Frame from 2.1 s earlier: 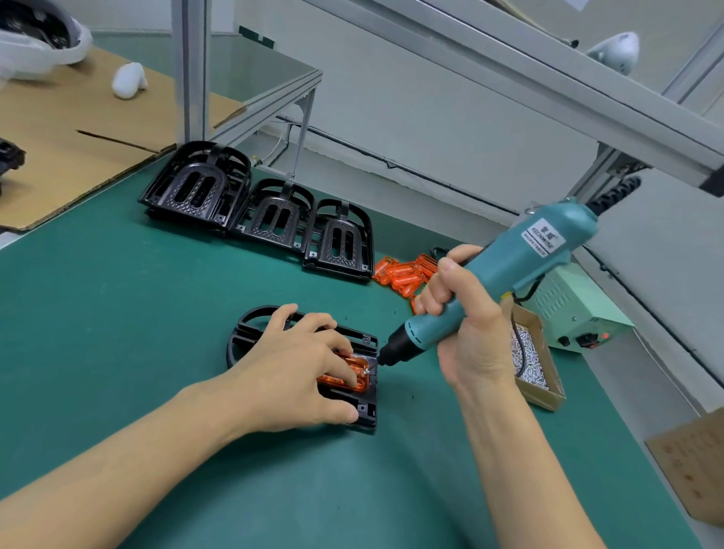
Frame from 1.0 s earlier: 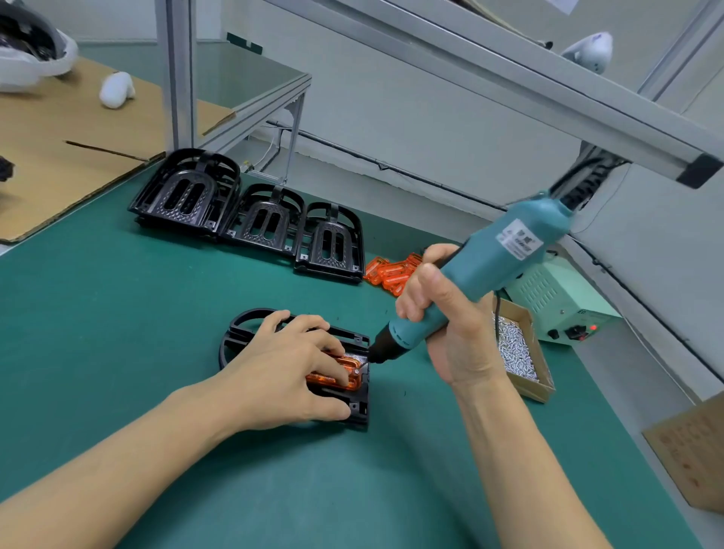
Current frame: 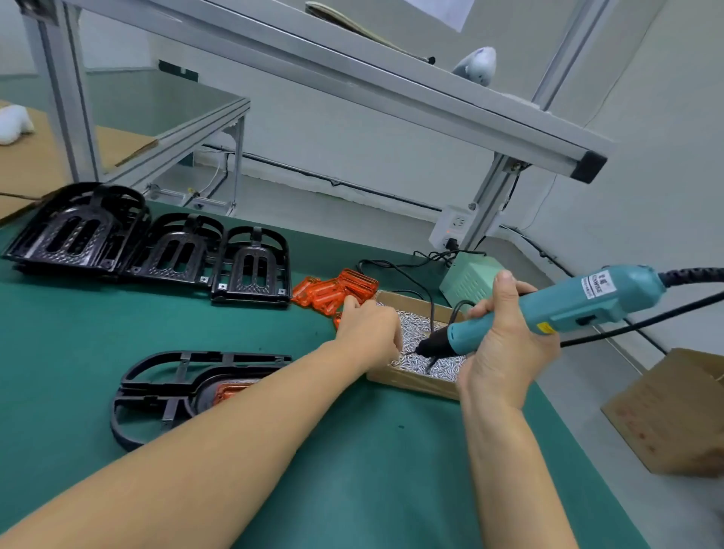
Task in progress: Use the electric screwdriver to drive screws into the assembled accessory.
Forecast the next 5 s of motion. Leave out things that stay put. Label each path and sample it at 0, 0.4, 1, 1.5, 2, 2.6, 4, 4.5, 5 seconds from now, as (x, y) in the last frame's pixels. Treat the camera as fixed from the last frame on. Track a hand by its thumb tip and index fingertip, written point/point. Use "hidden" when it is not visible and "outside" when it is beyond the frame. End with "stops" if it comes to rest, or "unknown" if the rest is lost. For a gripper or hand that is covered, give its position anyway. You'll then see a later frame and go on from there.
teal electric screwdriver: (543, 314) (545, 316) (559, 324) (480, 295) (438, 286) (429, 287) (324, 282) (269, 255) (279, 263)
small silver screw: hidden hidden hidden hidden (255, 346) (255, 348) (201, 396) hidden hidden
left hand: (399, 343)/(402, 345) (391, 344)/(394, 348) (378, 326)/(386, 319) (283, 346)/(293, 335) (253, 360)/(263, 346) (250, 362)/(261, 349) (225, 454)/(228, 343) stops
right hand: (499, 272)/(506, 290) (500, 276)/(507, 292) (514, 280)/(524, 299) (441, 246)/(454, 265) (398, 237)/(409, 254) (386, 240)/(400, 257) (270, 265)/(285, 270) (211, 258)/(220, 268) (211, 275)/(224, 260)

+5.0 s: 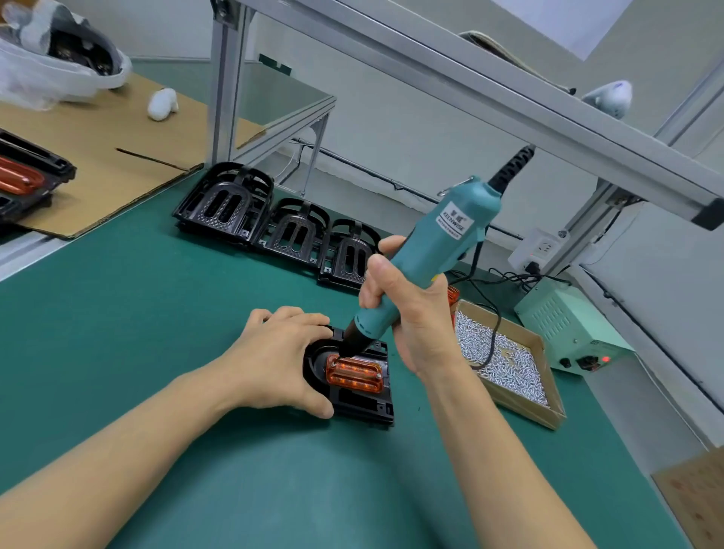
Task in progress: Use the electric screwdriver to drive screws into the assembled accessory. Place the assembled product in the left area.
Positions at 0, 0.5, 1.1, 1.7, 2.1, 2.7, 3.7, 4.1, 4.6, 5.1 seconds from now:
teal electric screwdriver: (424, 259) (420, 259) (475, 281) (488, 360) (455, 394) (445, 390) (441, 387) stops
black base with orange insert: (325, 372) (325, 373) (325, 371) (328, 369) (329, 370) (329, 371) (327, 322) (256, 265) (134, 246) outside
left hand: (338, 414)/(339, 324) (337, 416)/(338, 325) (335, 416)/(339, 327) (337, 419)/(341, 327) (337, 419)/(343, 327) (336, 422)/(341, 328) (293, 355)/(273, 246) (255, 274)/(231, 234) (98, 241)/(86, 192) outside
right hand: (366, 260)/(378, 249) (361, 259)/(374, 272) (435, 259)/(438, 265) (453, 337)/(464, 341) (417, 382)/(451, 381) (415, 376)/(449, 367) (319, 380)/(357, 283) (234, 320)/(315, 235) (201, 253)/(198, 220) (64, 200)/(41, 192)

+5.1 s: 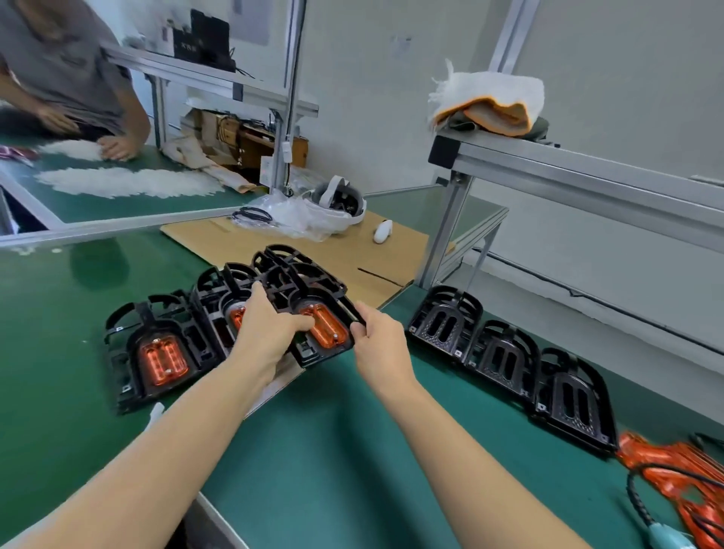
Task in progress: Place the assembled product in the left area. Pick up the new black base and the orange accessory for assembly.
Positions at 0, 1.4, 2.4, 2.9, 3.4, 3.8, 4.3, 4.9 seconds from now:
black base with orange insert: (308, 317) (285, 290) (290, 295) (281, 287) stops
left hand: (314, 321)/(282, 287) (304, 288)/(295, 265) (316, 298)/(306, 286) (295, 285)/(295, 266) (312, 290)/(308, 289) (381, 320)/(383, 298) (421, 354)/(407, 309) (436, 337)/(425, 314)
right hand: (359, 323)/(346, 314) (318, 303)/(316, 276) (334, 319)/(327, 287) (331, 327)/(318, 290) (340, 328)/(327, 293) (421, 342)/(417, 307) (442, 357)/(465, 326) (475, 349)/(477, 336)

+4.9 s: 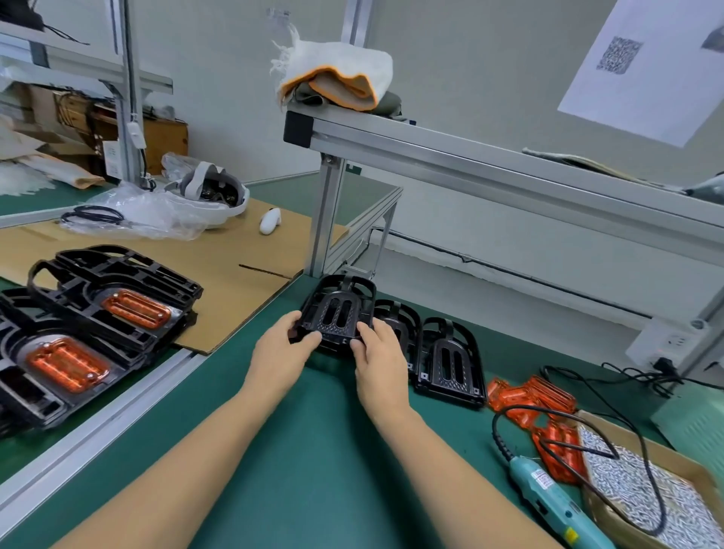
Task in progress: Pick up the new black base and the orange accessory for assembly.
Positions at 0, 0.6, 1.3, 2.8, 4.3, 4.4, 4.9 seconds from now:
black plastic base: (336, 312) (399, 363) (465, 429) (442, 485) (462, 510) stops
orange plastic accessory: hidden hidden hidden hidden (622, 508) (621, 508) (602, 497)
left hand: (316, 330)/(305, 307) (368, 359)/(360, 333) (433, 385)/(400, 339) (403, 438)/(416, 407) (482, 455)/(489, 409) (485, 456)/(490, 411) (483, 454)/(483, 410)
right hand: (357, 335)/(360, 320) (409, 422)/(422, 367) (494, 436)/(483, 413) (535, 401)/(511, 374) (496, 464)/(497, 406) (496, 463)/(501, 407) (513, 446)/(511, 436)

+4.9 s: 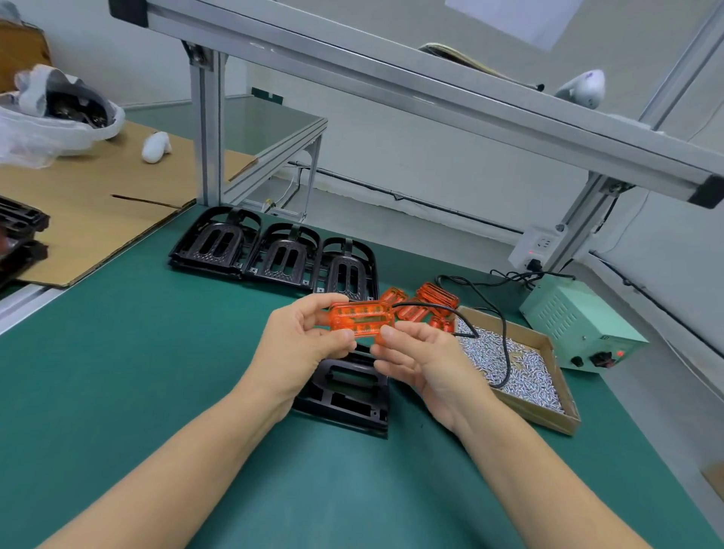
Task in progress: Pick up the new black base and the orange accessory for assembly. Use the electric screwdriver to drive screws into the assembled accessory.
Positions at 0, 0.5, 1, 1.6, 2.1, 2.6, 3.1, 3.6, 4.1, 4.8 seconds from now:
teal electric screwdriver: (469, 424) (469, 424) (463, 419) (457, 413) (460, 416) (508, 388) outside outside outside outside
orange plastic accessory: (362, 318) (378, 357) (349, 387) (361, 394) (374, 396) (380, 399) (428, 393) stops
left hand: (351, 341)/(351, 302) (322, 339)/(334, 308) (306, 360)/(332, 310) (364, 376)/(361, 336) (364, 379)/(366, 333) (364, 380)/(366, 333) (438, 351)/(442, 335) (466, 357)/(467, 359) (469, 352)/(473, 364) (487, 354)/(491, 365)
right hand: (379, 331)/(382, 325) (366, 329)/(344, 322) (335, 361)/(329, 358) (431, 373)/(433, 366) (437, 414)/(445, 374) (467, 397)/(466, 372) (716, 311)/outside (675, 336)/(708, 349) (643, 339)/(673, 348) (644, 342)/(675, 354)

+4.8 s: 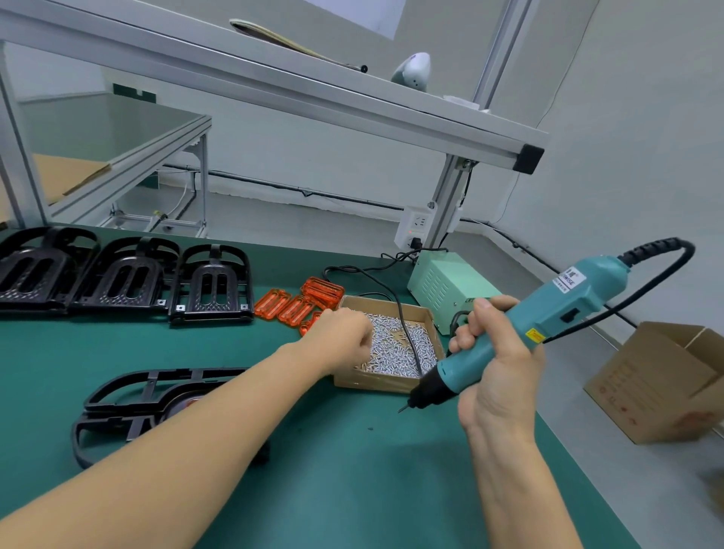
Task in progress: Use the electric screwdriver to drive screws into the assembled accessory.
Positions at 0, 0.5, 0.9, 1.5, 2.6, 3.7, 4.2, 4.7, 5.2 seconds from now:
teal electric screwdriver: (521, 329) (492, 311) (448, 306) (445, 306) (368, 302) (272, 279) (286, 282) (279, 288) (283, 289)
black plastic base: (164, 415) (164, 415) (164, 415) (164, 415) (178, 422) stops
orange plastic accessory: (198, 419) (198, 419) hidden hidden (188, 425) (187, 426) (182, 428) (186, 425) (190, 426)
small silver screw: hidden hidden (258, 362) (269, 365) (244, 399) (216, 411) hidden hidden hidden
left hand: (364, 339)/(368, 350) (292, 347)/(297, 339) (258, 373)/(266, 357) (265, 378)/(276, 363) (253, 442)/(253, 421) (252, 442)/(256, 417) (245, 450)/(256, 420) (247, 449)/(255, 420) (251, 445)/(255, 420)
right hand: (471, 302)/(491, 309) (452, 275)/(463, 282) (414, 261)/(429, 271) (404, 265)/(420, 273) (321, 285)/(338, 280) (216, 300)/(221, 280) (234, 293)/(253, 273) (227, 311)/(241, 303) (226, 307)/(243, 300)

